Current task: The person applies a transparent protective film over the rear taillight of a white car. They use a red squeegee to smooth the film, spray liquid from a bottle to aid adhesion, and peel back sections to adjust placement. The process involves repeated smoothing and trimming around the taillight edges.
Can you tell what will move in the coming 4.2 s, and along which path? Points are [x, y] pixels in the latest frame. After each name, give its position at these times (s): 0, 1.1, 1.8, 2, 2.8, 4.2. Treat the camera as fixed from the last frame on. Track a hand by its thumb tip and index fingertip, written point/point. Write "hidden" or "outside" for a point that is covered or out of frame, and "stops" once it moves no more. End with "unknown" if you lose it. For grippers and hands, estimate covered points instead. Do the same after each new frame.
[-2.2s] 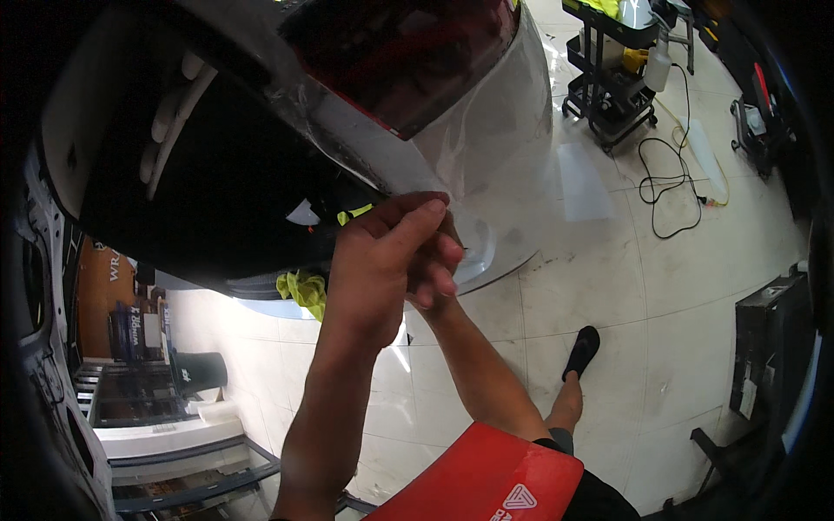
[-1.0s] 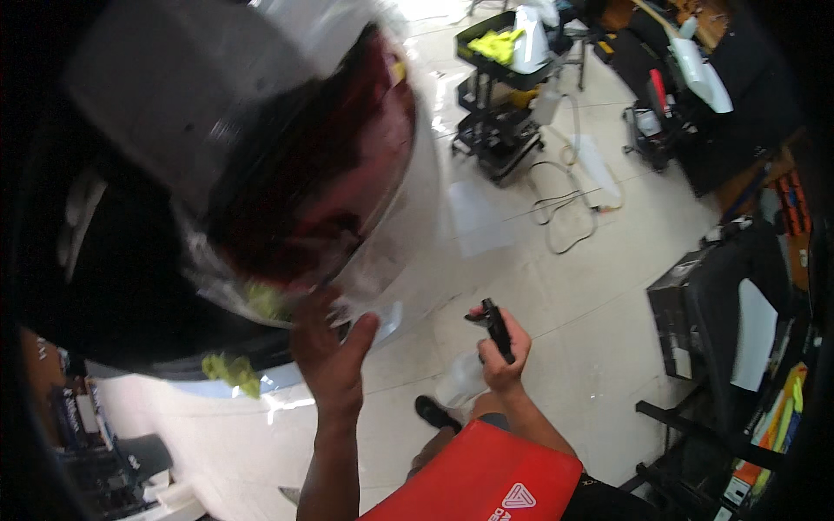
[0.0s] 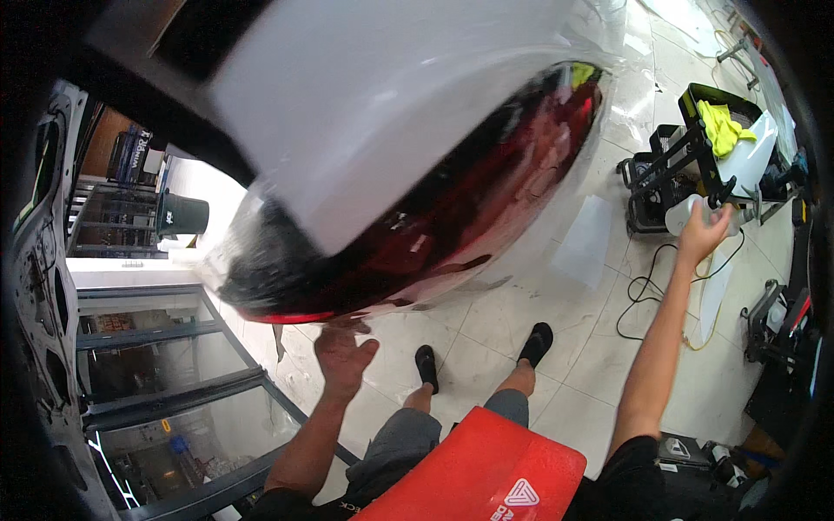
red squeegee: [485, 472] [485, 472] [485, 472] [485, 472] [438, 328] [424, 289]
transparent protective film: [424, 228] [404, 189] [402, 168] [403, 165] [406, 180] [428, 179]
left hand: [369, 340]/[357, 329] [347, 303]/[346, 314] [344, 289]/[344, 298] [345, 287]/[341, 293] [341, 296]/[340, 290] [349, 299]/[347, 294]
right hand: [698, 203]/[728, 209] [369, 311]/[359, 320] [373, 306]/[356, 303] [376, 305]/[361, 299] [359, 386]/[340, 379] [372, 335]/[342, 329]

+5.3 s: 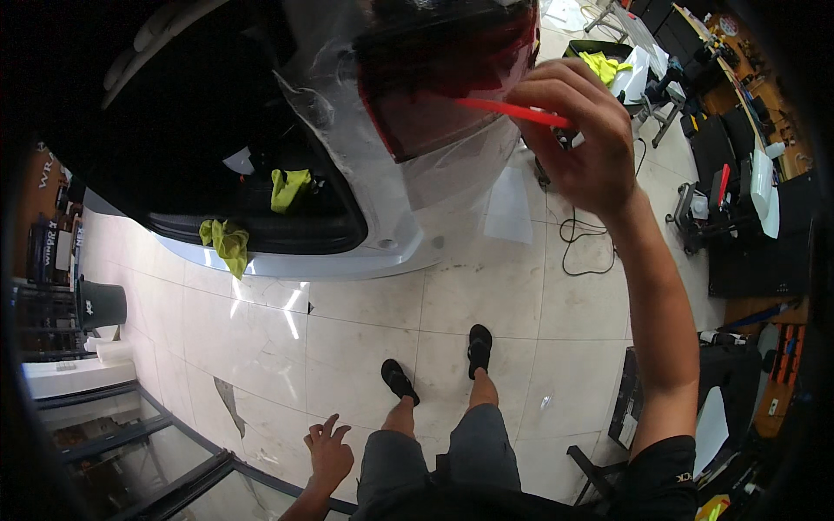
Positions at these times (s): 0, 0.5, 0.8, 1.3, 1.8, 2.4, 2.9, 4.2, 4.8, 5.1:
red squeegee: [515, 112] [463, 141] [445, 166] [559, 114] [527, 39] [540, 62] [517, 38] [484, 44] [487, 30] [487, 46]
transparent protective film: [424, 98] [424, 98] [424, 98] [424, 98] [424, 98] [424, 98] [424, 98] [424, 98] [410, 91] [407, 87]
left hand: [344, 449]/[348, 430] [370, 450]/[369, 429] [408, 454]/[403, 434] [427, 427]/[418, 406] [477, 411]/[455, 391] [521, 391]/[500, 377] [502, 374]/[480, 362] outside outside outside
right hand: [517, 119]/[503, 104] [500, 138]/[488, 123] [499, 150]/[486, 140] [592, 133]/[596, 99] [553, 53]/[557, 24] [564, 66]/[555, 37] [554, 27]/outside [519, 31]/[537, 14] [519, 4]/outside [543, 46]/[544, 18]

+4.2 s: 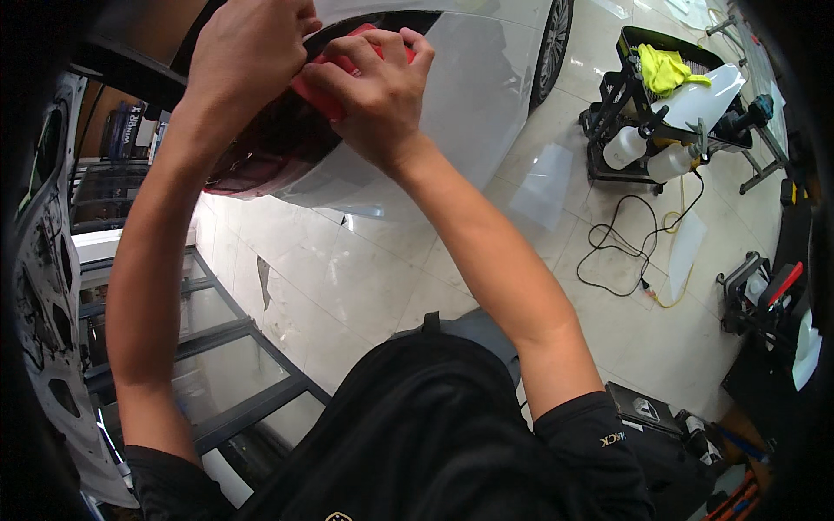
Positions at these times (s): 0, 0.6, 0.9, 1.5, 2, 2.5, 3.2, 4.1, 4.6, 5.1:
red squeegee: [326, 89] [316, 76] [321, 91] [322, 64] [323, 70] [444, 35] [374, 71] [513, 100] [413, 69] [479, 43]
transparent protective film: [287, 137] [292, 128] [294, 122] [295, 123] [300, 121] [328, 99] [322, 114] [339, 112] stops
left hand: [310, 15]/[303, 19] [309, 12]/[303, 15] [304, 20]/[299, 21] [302, 21]/[297, 20] [325, 18]/[316, 12] [325, 8]/[317, 5] [328, 18]/[318, 15] [314, 10]/[305, 16] [257, 271]/[256, 254] [352, 358]/[351, 353]
right hand: [321, 85]/[307, 77] [304, 64]/[303, 50] [345, 94]/[326, 71] [346, 54]/[324, 40] [348, 63]/[336, 45] [431, 47]/[426, 25] [406, 72]/[392, 46] [507, 106]/[507, 95] [419, 72]/[415, 48] [470, 51]/[468, 37]

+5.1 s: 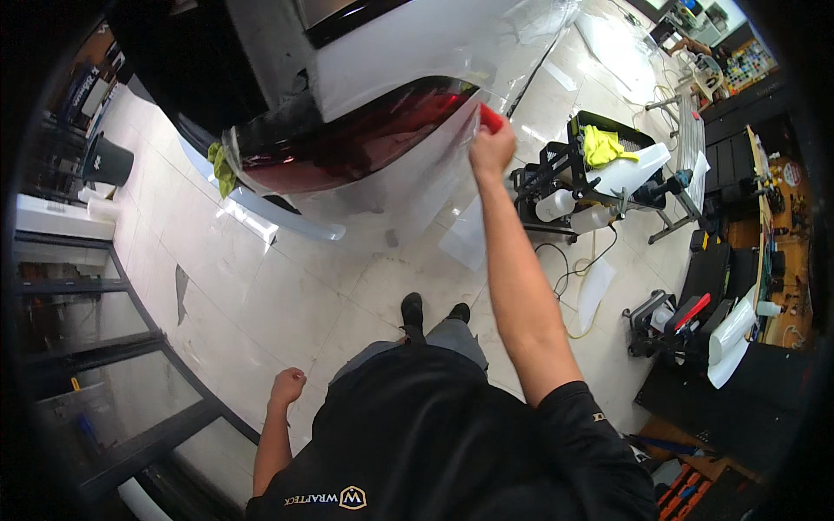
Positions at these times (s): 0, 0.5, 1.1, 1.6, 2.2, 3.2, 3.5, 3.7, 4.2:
red squeegee: [491, 119] [287, 235] [345, 212] [372, 186] [358, 191] [378, 174] [365, 185] [374, 183] [363, 175]
left hand: [303, 376]/[301, 372] [324, 366]/[322, 363] [339, 359]/[337, 353] [342, 357]/[338, 349] [346, 345]/[342, 334] [345, 354]/[343, 344] [341, 343]/[338, 330] [338, 339]/[334, 324] [342, 352]/[339, 339]
right hand: [483, 123]/[484, 111] [313, 234]/[297, 211] [344, 219]/[331, 201] [384, 187]/[369, 179] [378, 191]/[363, 184] [392, 180]/[375, 168] [378, 189]/[365, 183] [385, 188]/[369, 178] [373, 185]/[356, 178]

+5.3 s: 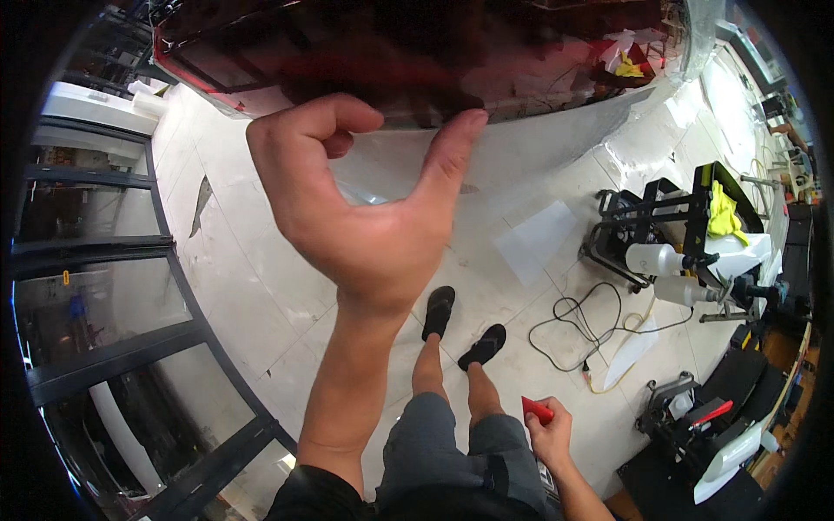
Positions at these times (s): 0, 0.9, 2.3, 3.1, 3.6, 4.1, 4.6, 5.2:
red squeegee: [536, 410] [524, 403] [503, 133] [553, 380] [710, 292] [717, 247] stops
left hand: [463, 122]/[375, 109] [427, 130]/[366, 112] [438, 388]/[430, 371] [383, 334]/[381, 328] [380, 337]/[370, 326] [311, 377]/[312, 377] [224, 228]/[228, 224] [186, 94]/[191, 93]
right hand: [528, 414]/[530, 411] [518, 405]/[519, 404] [535, 175]/[497, 103] [556, 380]/[567, 367] [709, 284]/[710, 276] [660, 279]/[656, 277] [370, 259]/[375, 258] [204, 20]/[203, 20]

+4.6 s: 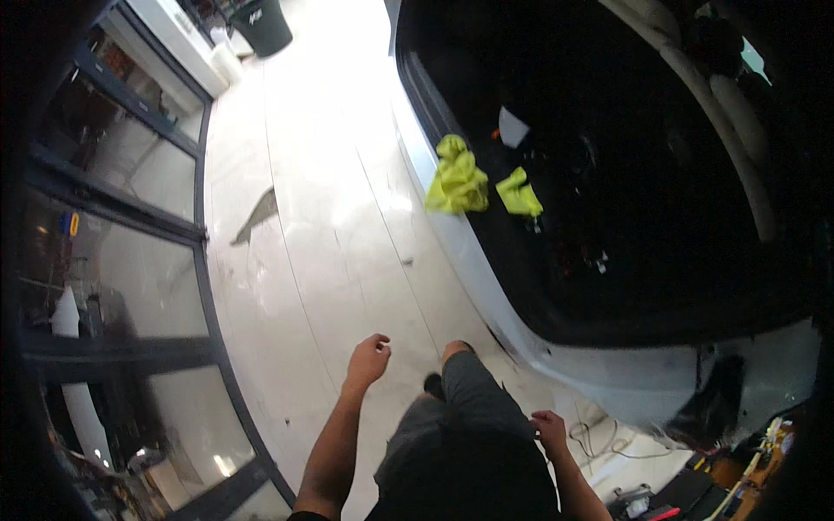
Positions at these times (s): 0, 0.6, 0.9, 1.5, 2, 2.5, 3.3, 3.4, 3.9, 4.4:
left hand: [387, 347]/[385, 340] [361, 137]/[367, 141] [367, 43]/[367, 41] outside outside outside [332, 219]/[336, 224] [363, 244]/[364, 252] [579, 351]/[583, 344] [668, 393]/[670, 360]
right hand: [533, 420]/[531, 416] [452, 72]/[447, 70] outside outside outside outside [479, 454]/[496, 453] [476, 393]/[491, 391] [434, 499]/[439, 496] outside/[579, 518]

